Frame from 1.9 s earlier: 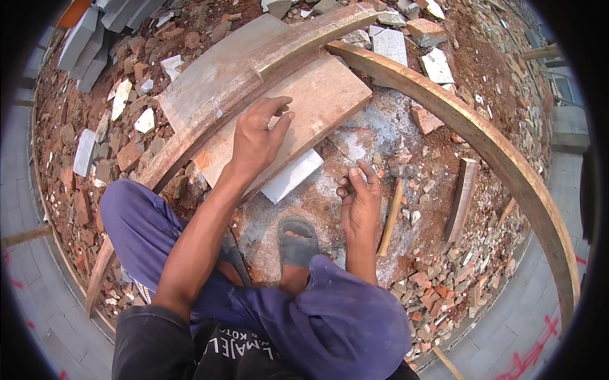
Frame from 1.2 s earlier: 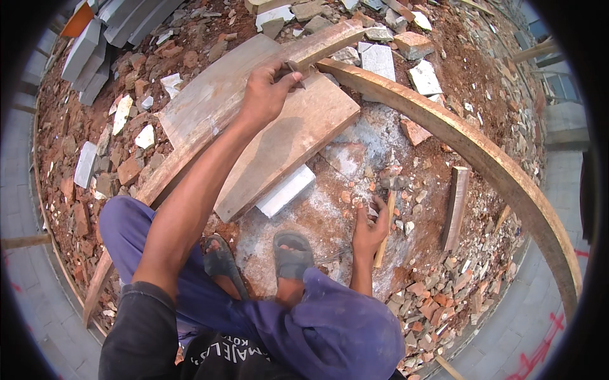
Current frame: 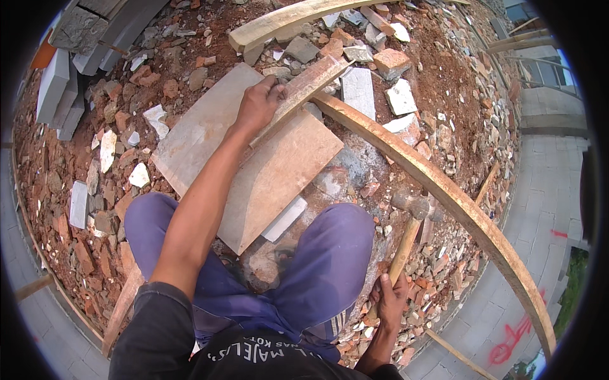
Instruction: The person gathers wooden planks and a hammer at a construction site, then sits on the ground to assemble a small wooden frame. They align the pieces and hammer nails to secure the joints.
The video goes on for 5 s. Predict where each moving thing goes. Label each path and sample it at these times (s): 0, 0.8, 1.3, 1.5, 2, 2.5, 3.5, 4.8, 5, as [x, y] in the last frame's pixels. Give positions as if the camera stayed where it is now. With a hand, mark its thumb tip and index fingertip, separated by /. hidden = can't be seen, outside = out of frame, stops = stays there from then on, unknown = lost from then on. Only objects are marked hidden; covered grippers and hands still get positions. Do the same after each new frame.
wooden-handled hammer: [409, 233] [326, 114] [338, 65] [315, 101] [313, 99] [313, 113] [319, 128] [321, 130] [346, 126]
long wooden plank with short piece on top: [266, 123] [265, 129] [275, 119] [275, 122] [281, 114] [278, 117] [281, 128] [286, 122] [297, 123]
small metal nail: [285, 92] hidden hidden hidden hidden [283, 108] stops
left hand: [281, 87]/[281, 89] [285, 90]/[283, 93] [287, 92]/[285, 93] [288, 92]/[288, 91] [291, 95]/[292, 89] [278, 123]/[259, 98] [288, 152]/[265, 127] [281, 140]/[271, 124] [284, 139]/[273, 122]
right hand: [384, 273]/[385, 273] [327, 158]/[338, 170] [336, 117]/[351, 129] [323, 140]/[339, 152] [325, 135]/[344, 146] [318, 143]/[333, 152] [328, 173]/[342, 179] [325, 168]/[336, 174] [340, 166]/[351, 177]

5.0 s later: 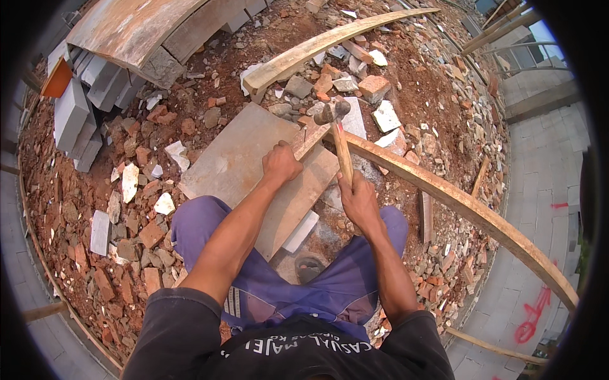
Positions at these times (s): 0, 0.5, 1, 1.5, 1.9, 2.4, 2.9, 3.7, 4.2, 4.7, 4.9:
wooden-handled hammer: [341, 144] [327, 142] [392, 77] [417, 55] [343, 135] [323, 150] [311, 161] [368, 89] [476, 66] [423, 71] [445, 94]
right hand: [341, 177]/[350, 185] [343, 174]/[359, 180] [358, 123]/[362, 125] [374, 92]/[379, 99] [344, 166]/[360, 171] [340, 179]/[355, 176] [334, 184]/[350, 182] [353, 130]/[362, 141] [432, 70]/[421, 82] [397, 89]/[395, 105] [423, 77]/[416, 69]

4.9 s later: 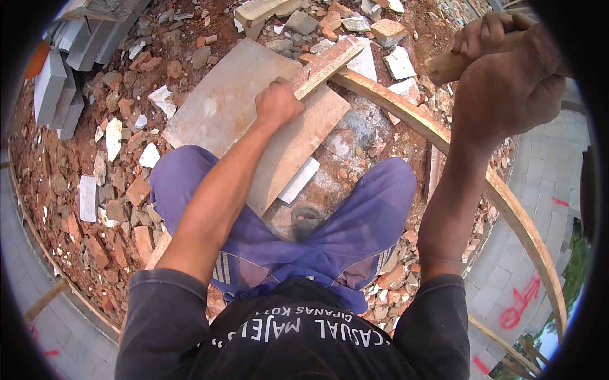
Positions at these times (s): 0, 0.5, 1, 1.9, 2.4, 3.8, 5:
wooden-handled hammer: [495, 52] [506, 63] [423, 51] [488, 65] [383, 91] [376, 169] [372, 165]
long wooden plank with short piece on top: [300, 87] [304, 86] [299, 88] [295, 88] [298, 87] [237, 171] [279, 106]
left hand: [294, 105]/[280, 90] [299, 103]/[285, 89] [295, 104]/[278, 89] [296, 106]/[278, 89] [299, 106]/[280, 88] [313, 113]/[299, 88] [295, 81]/[294, 78]

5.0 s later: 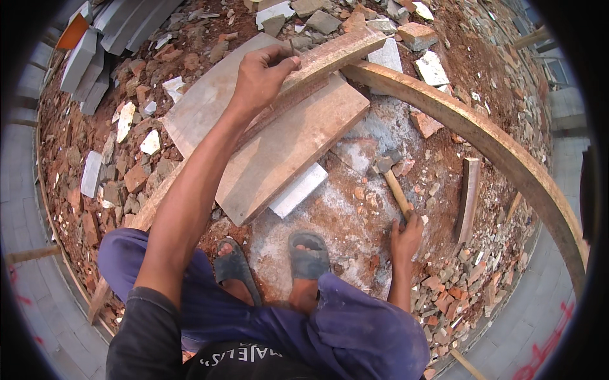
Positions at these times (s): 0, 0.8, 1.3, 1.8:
wooden-handled hammer: [396, 188] [394, 194] [435, 99] [361, 8]
long wooden plank with short piece on top: [276, 90] [238, 124] [240, 128] [243, 127]
small metal nail: [292, 47] [292, 59] [295, 65] [304, 67]
left hand: [295, 60]/[296, 60] [292, 68]/[292, 66] [294, 73]/[293, 68] [300, 78]/[300, 70]
right hand: [398, 222]/[411, 210] [403, 222]/[411, 220] [420, 172]/[416, 177] [349, 61]/[375, 75]

